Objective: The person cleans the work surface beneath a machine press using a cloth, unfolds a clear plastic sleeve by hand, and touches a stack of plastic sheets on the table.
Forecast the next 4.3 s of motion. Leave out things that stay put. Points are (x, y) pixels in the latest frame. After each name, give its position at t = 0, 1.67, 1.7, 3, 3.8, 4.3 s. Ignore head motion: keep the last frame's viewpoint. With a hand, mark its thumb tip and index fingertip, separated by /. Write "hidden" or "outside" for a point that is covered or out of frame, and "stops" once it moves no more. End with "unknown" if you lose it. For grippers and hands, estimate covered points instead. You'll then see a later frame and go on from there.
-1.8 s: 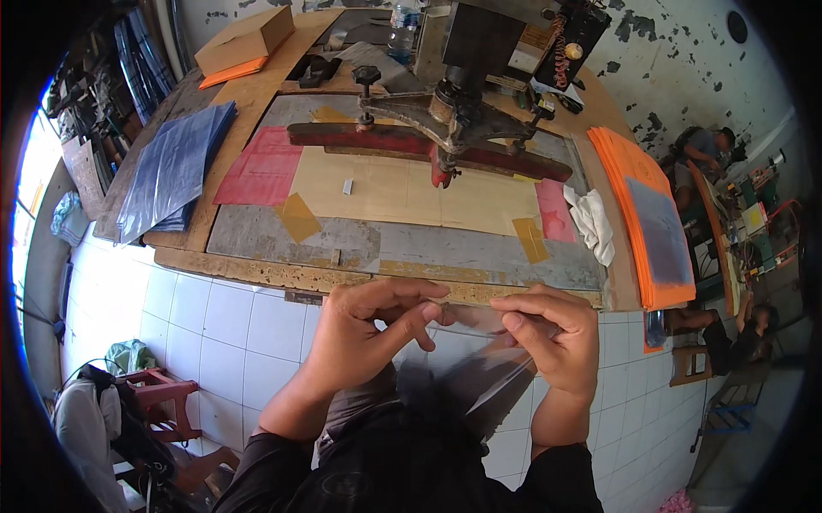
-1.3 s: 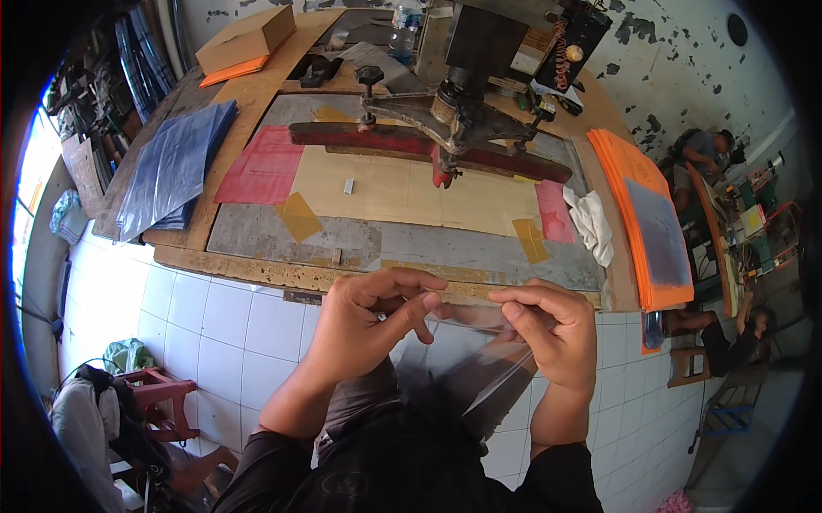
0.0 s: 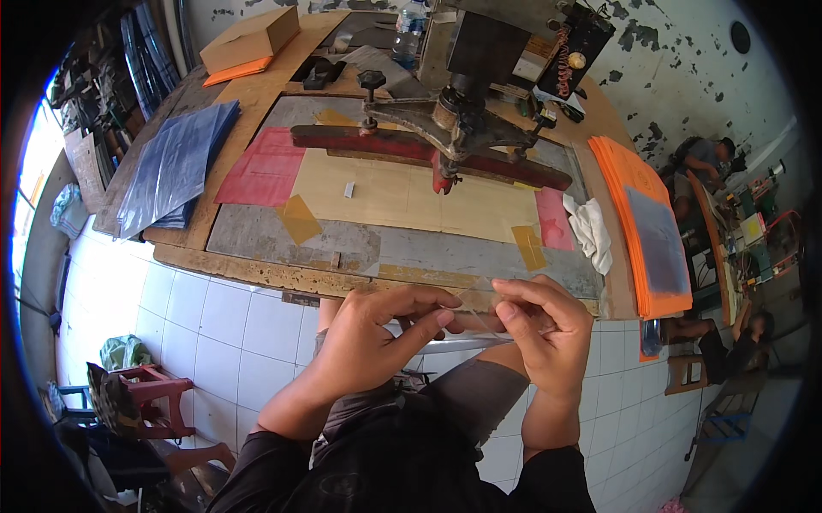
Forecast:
clear plastic sleeve: (460, 339) (420, 340) (421, 340) (448, 350) stops
left hand: (440, 315)/(447, 304) (437, 339)/(460, 317) (437, 340)/(461, 318) (451, 342)/(465, 295) (445, 336)/(458, 292) (446, 335)/(461, 300)
right hand: (497, 305)/(495, 281) (498, 326)/(501, 313) (500, 326)/(503, 313) (506, 324)/(508, 310) (497, 317)/(497, 306) (494, 318)/(497, 306)

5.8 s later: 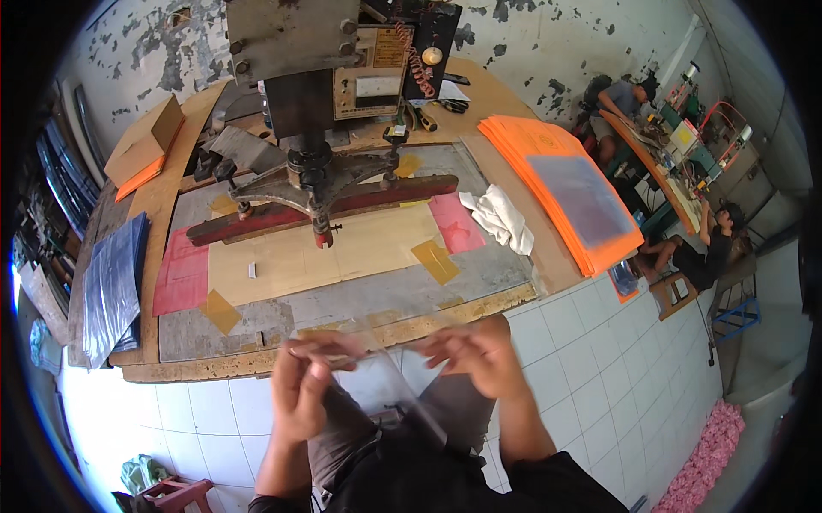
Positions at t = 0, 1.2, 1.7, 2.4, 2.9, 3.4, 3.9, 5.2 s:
clear plastic sleeve: (385, 382) (608, 156) (579, 198) stops
left hand: (317, 362)/(324, 350) (226, 315)/(219, 298) (230, 315)/(221, 301) (231, 314)/(222, 301) (238, 314)/(228, 299) (238, 318)/(229, 305) (142, 313)/(131, 306) (135, 308)/(134, 305)
right hand: (448, 344)/(431, 331) (639, 203)/(635, 198) (627, 210)/(628, 210) (594, 199)/(616, 187) (565, 215)/(580, 204) (472, 260)/(485, 229) (497, 245)/(504, 230) (506, 240)/(511, 231)

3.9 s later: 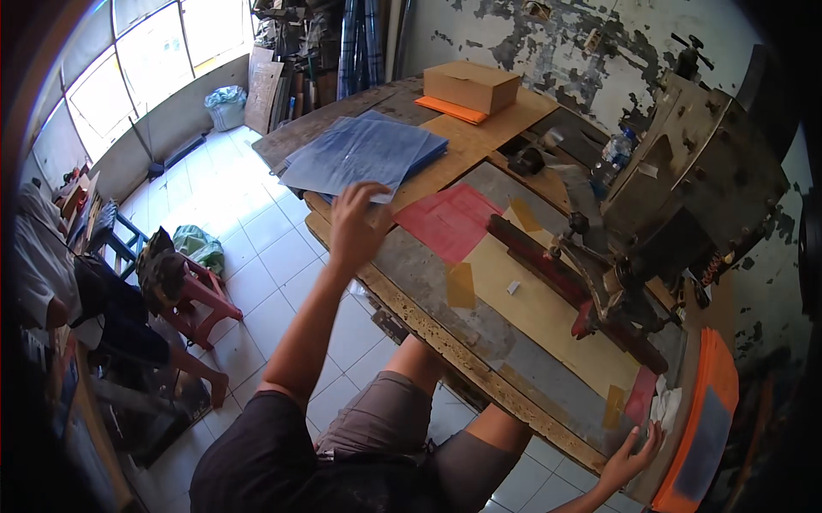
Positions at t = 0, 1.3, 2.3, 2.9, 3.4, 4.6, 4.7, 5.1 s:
bluish transparent plastic sheet: (356, 156) (353, 164) (356, 163) (353, 163) (349, 162) (361, 159) (325, 132) (357, 76)
left hand: (388, 208)/(385, 194) (379, 195)/(379, 191) (306, 177)/(315, 173) (324, 177)/(328, 177) (363, 191)/(359, 186) (325, 137)/(332, 141) (288, 112)/(297, 114) (347, 80)/(351, 71)
right hand: (640, 431)/(653, 424) (648, 433)/(654, 429) (647, 433)/(653, 429) (646, 434)/(651, 429) (616, 423)/(623, 413) (363, 232)/(370, 200) (348, 234)/(353, 200) (364, 233)/(370, 199)

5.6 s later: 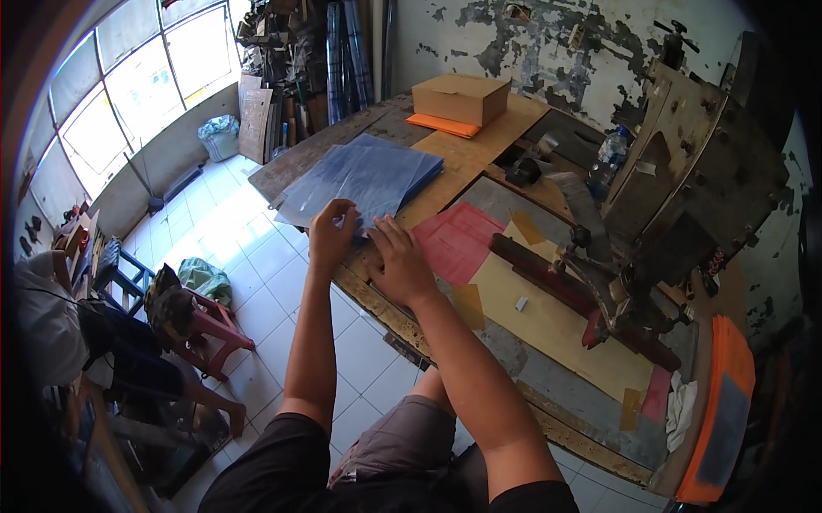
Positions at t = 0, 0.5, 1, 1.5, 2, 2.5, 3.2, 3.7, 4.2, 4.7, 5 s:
right hand: (366, 261)/(371, 228) (366, 260)/(370, 224) (357, 265)/(368, 218) (359, 267)/(372, 220) (362, 264)/(376, 209) (365, 270)/(372, 215) (366, 272)/(374, 223) (368, 273)/(370, 221) stops

